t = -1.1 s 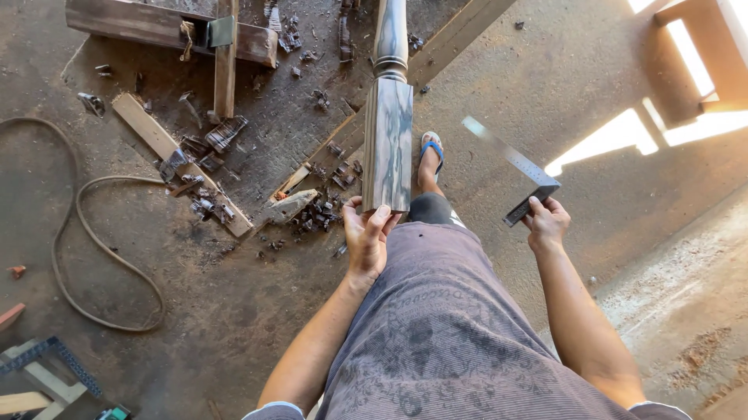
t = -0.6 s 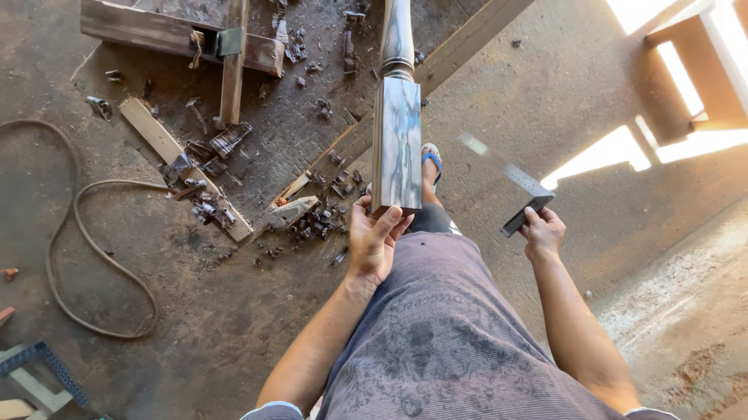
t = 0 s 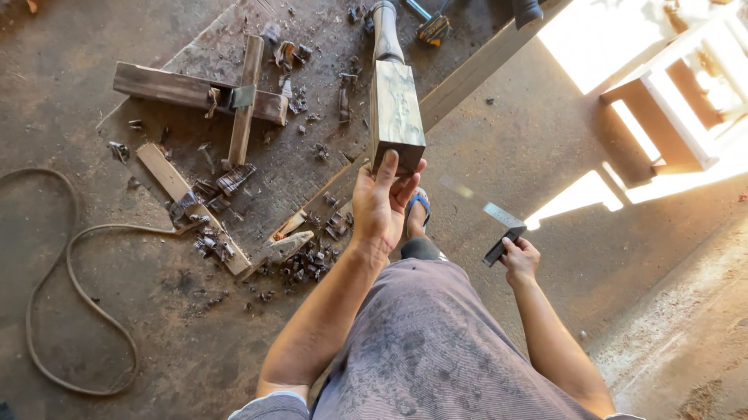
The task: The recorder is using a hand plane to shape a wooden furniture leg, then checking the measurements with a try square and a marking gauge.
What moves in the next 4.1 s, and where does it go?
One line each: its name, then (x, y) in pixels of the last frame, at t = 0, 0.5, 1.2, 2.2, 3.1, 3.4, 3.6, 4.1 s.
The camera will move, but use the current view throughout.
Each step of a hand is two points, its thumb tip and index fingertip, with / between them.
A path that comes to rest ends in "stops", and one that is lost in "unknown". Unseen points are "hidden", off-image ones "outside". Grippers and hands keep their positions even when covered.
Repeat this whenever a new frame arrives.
turned wooden furniture leg: (392, 76) (389, 60) (384, 60) (376, 3) (360, 3) (335, 62) (333, 71) (347, 102)
metal try square with black handle: (497, 213) (499, 219) (509, 180) (356, 32) (366, 7) outside outside outside
left hand: (391, 155)/(394, 154) (392, 127)/(402, 124) (396, 128)/(377, 133) (414, 74)/(365, 50) (381, 100)/(341, 84) (318, 170)/(292, 150) (321, 162)/(292, 142) (344, 106)/(336, 92)
right hand: (506, 237)/(506, 236) (506, 240)/(507, 240) (515, 214)/(517, 210) (429, 75)/(426, 62) (413, 29)/(413, 21) outside outside (291, 48)/(271, 20)

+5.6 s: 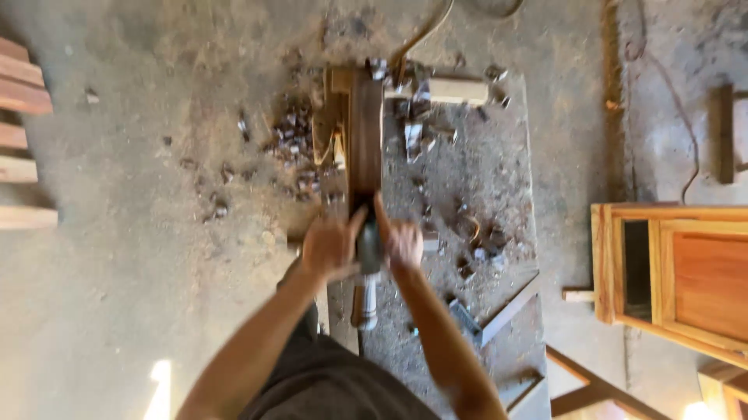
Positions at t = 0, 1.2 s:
wooden hand plane with cross handle: (366, 175) (384, 133)
left hand: (375, 259)/(363, 202) (396, 215)/(377, 166)
right hand: (391, 219)/(383, 186) (393, 180)/(402, 152)

